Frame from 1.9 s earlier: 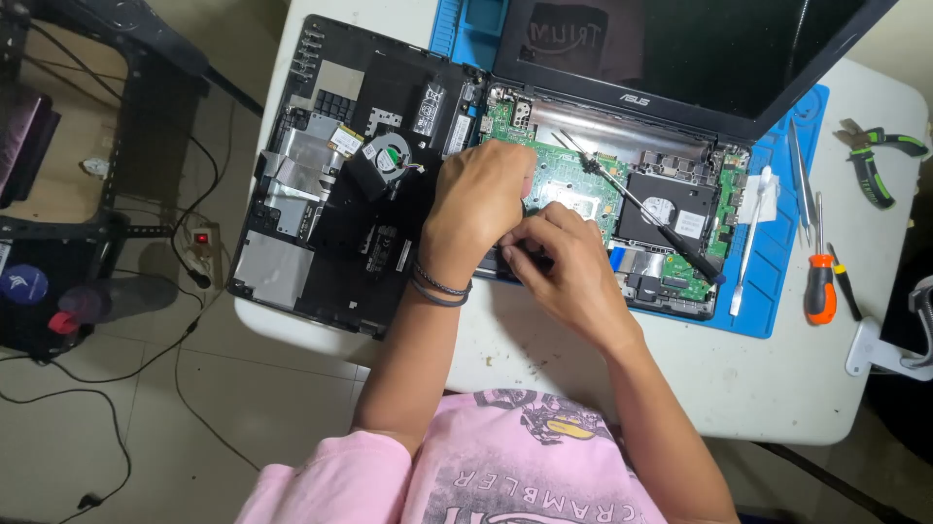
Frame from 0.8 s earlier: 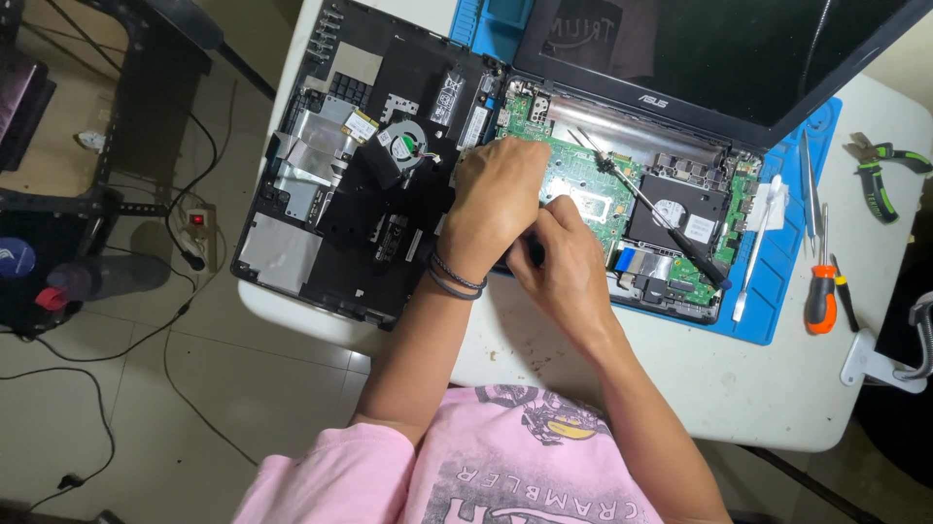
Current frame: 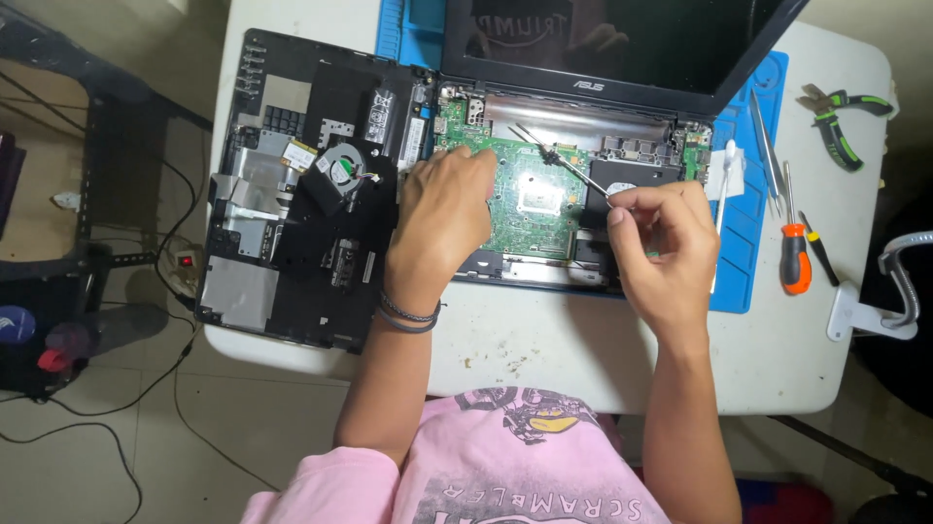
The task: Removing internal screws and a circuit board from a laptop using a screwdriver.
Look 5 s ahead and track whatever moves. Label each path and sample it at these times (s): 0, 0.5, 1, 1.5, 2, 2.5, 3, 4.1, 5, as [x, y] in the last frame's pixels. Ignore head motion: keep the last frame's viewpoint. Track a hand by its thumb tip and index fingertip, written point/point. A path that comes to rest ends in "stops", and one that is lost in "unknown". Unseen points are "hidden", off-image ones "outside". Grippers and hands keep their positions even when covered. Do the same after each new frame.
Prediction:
long black screwdriver with blue cap: [601, 191] [599, 181] [599, 181] [603, 181] [711, 159] [758, 237] [717, 237] [709, 248] [658, 216]
left hand: [461, 193]/[477, 202] [503, 222]/[499, 214] [505, 241]/[497, 214] [535, 223]/[525, 206] [560, 191]/[550, 183] [539, 200]/[544, 194] [539, 201]/[544, 197] [540, 201]/[544, 197] [646, 238]/[639, 222]
right hand: [619, 208]/[615, 198] [586, 225]/[585, 232] [651, 200]/[639, 188] [640, 209]/[651, 208] [744, 187]/[764, 179] [877, 223]/[843, 230] [777, 227]/[765, 225] [740, 255]/[764, 255] [685, 257]/[695, 189]

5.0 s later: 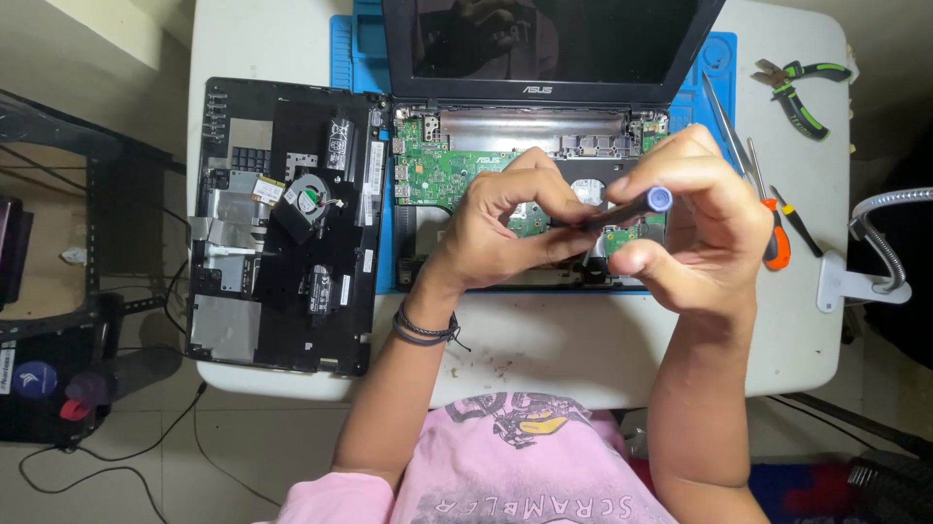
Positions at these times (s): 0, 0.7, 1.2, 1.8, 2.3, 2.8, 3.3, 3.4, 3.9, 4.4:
long black screwdriver with blue cap: [598, 220] [621, 205] [618, 186] [624, 185] [625, 180] [623, 160] [618, 149] [622, 140] [628, 139] [685, 106]
left hand: [592, 242]/[582, 226] [604, 224]/[607, 228] [610, 211]/[601, 195] [629, 212]/[649, 151] [632, 205]/[623, 181] [609, 179]/[636, 152] [615, 171]/[601, 147] [606, 170]/[622, 123] [611, 160]/[610, 130] [533, 170]/[564, 158]
right hand: [619, 260]/[628, 190] [624, 213]/[590, 154] [665, 169]/[707, 132] [670, 153]/[663, 109] [683, 182]/[655, 98] [648, 129]/[653, 45] [630, 159]/[649, 40] [627, 123]/[656, 45] [656, 102]/[675, 22] [806, 34]/outside

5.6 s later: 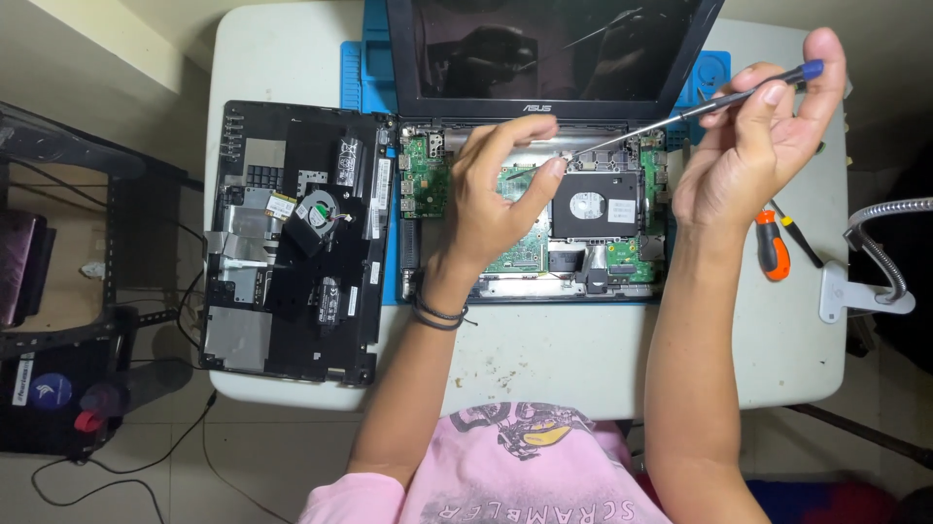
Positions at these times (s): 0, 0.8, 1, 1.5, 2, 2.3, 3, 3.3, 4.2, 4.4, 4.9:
long black screwdriver with blue cap: [674, 119] [593, 155] [552, 154] [530, 149] [486, 138] [473, 127] [442, 83] [446, 67] [462, 65] [457, 58] [446, 32]
left hand: [557, 163]/[552, 128] [560, 241]/[527, 222] [559, 242]/[524, 219] [560, 245]/[521, 215] [562, 245]/[517, 215] [563, 241]/[518, 213] [562, 241]/[518, 219] [562, 240]/[517, 220] [411, 70]/[446, 36] [434, 64]/[454, 20] [442, 50]/[461, 43]
right hand: [775, 77]/[819, 39] [676, 161]/[713, 148] [632, 162]/[660, 154] [606, 157]/[621, 154] [533, 145]/[512, 122] [523, 133]/[495, 96] [469, 37]/[453, 63] [452, 26]/[452, 38] [452, 20]/outside outside/[471, 5] outside/[419, 10]

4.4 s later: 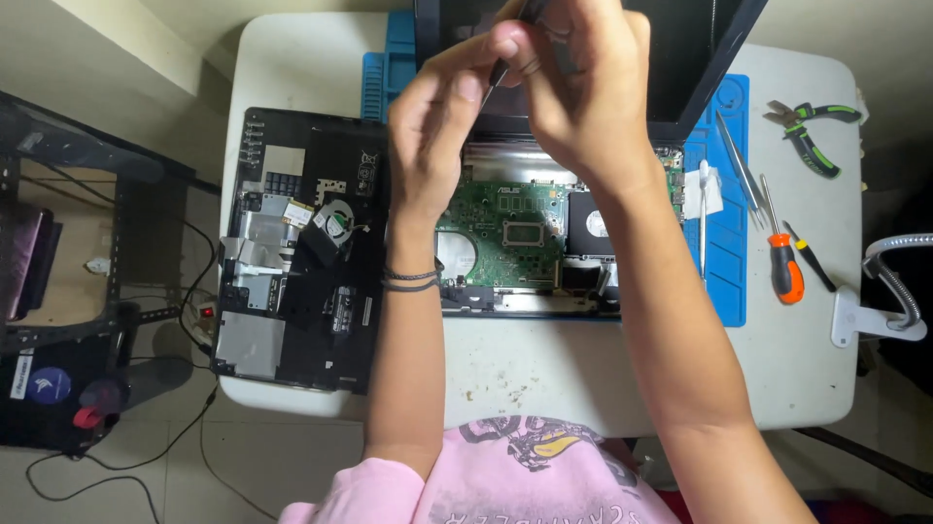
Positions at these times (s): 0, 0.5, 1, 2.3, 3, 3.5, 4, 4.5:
long black screwdriver with blue cap: [496, 79] [487, 53] [484, 42] [505, 26] [534, 33] [533, 24] [680, 111] [687, 134]
left hand: [472, 84]/[493, 40] [481, 71]/[498, 63] [489, 54]/[485, 56] [494, 54]/[510, 27] [527, 52]/[527, 46] [527, 48]/[537, 36] [482, 156]/[502, 118] [521, 154]/[531, 147]
right hand: [498, 21]/[514, 29] [498, 9]/[463, 32] outside/[478, 11] outside outside outside [784, 64]/[819, 30] [788, 104]/[822, 77]

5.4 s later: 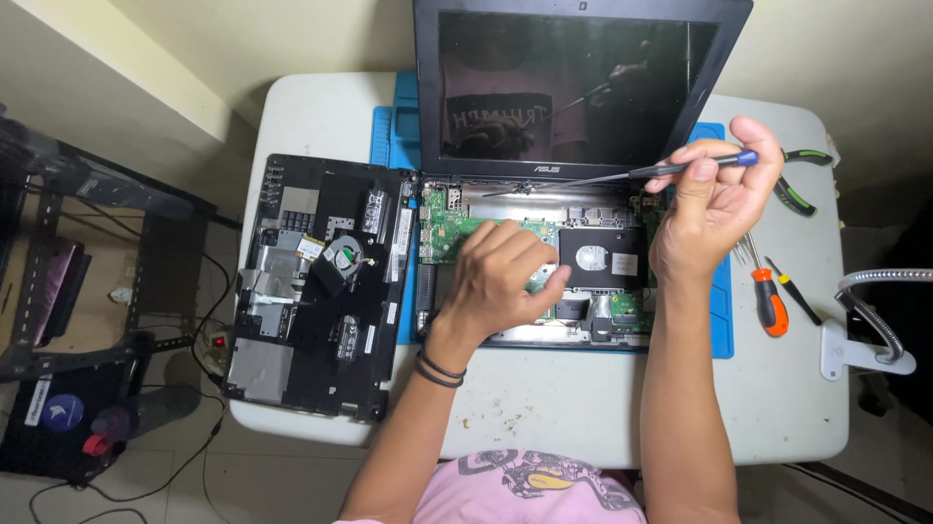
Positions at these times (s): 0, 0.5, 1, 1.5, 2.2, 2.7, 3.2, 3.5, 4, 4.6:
long black screwdriver with blue cap: [624, 175] [567, 174] [564, 174] [562, 177] [517, 161] [517, 155] [529, 144] [508, 151] [486, 142] [483, 120]
left hand: [565, 267]/[553, 265] [572, 282]/[563, 280] [570, 280]/[557, 279] [570, 278]/[557, 278] [575, 279]/[558, 278] [574, 279]/[560, 275] [571, 277]/[567, 276] [557, 266]/[550, 272] [437, 137]/[450, 97] [483, 113]/[481, 103]
right hand: [715, 156]/[748, 128] [631, 152]/[657, 116] [624, 153]/[643, 123] [622, 158]/[639, 129] [543, 136]/[541, 102] [543, 123]/[536, 62] [573, 117]/[563, 70] [530, 120]/[531, 100] [485, 103]/[470, 85] [462, 79]/[509, 81]

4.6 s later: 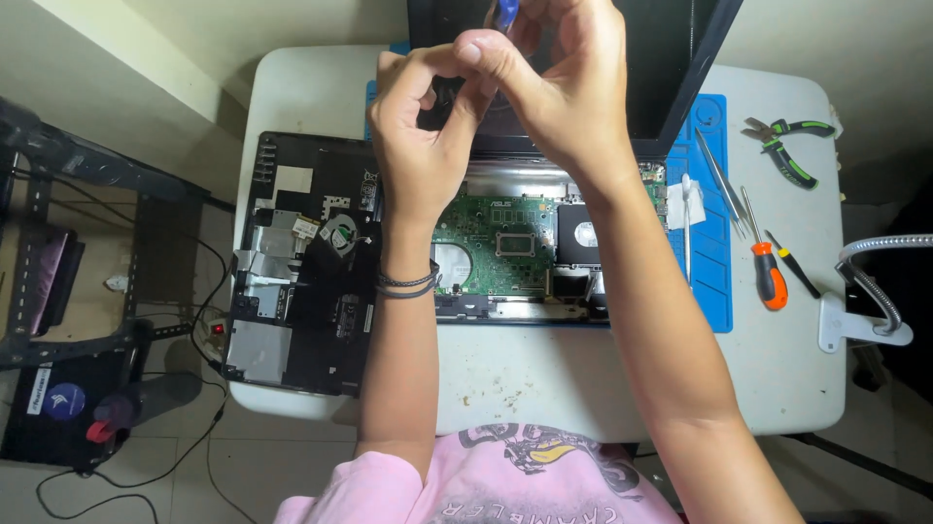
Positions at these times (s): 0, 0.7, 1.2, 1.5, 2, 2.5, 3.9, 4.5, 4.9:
long black screwdriver with blue cap: [483, 82] [453, 63] [462, 65] [443, 66] [461, 73] [444, 74] [441, 80] [444, 106] [450, 115]
left hand: [482, 75]/[480, 64] [465, 66]/[459, 66] [473, 70]/[453, 65] [459, 56]/[462, 44] [466, 74]/[475, 73] [445, 70]/[452, 72] [446, 76]/[444, 66] [412, 85]/[422, 78] [413, 93]/[424, 84]
right hand: [460, 35]/[509, 39] [460, 14]/[435, 32] [477, 56]/outside [506, 210]/[505, 201] [501, 220]/[499, 205] [503, 222]/[499, 203] [503, 224]/[500, 204] [554, 206]/[552, 182] [556, 198]/[553, 199]

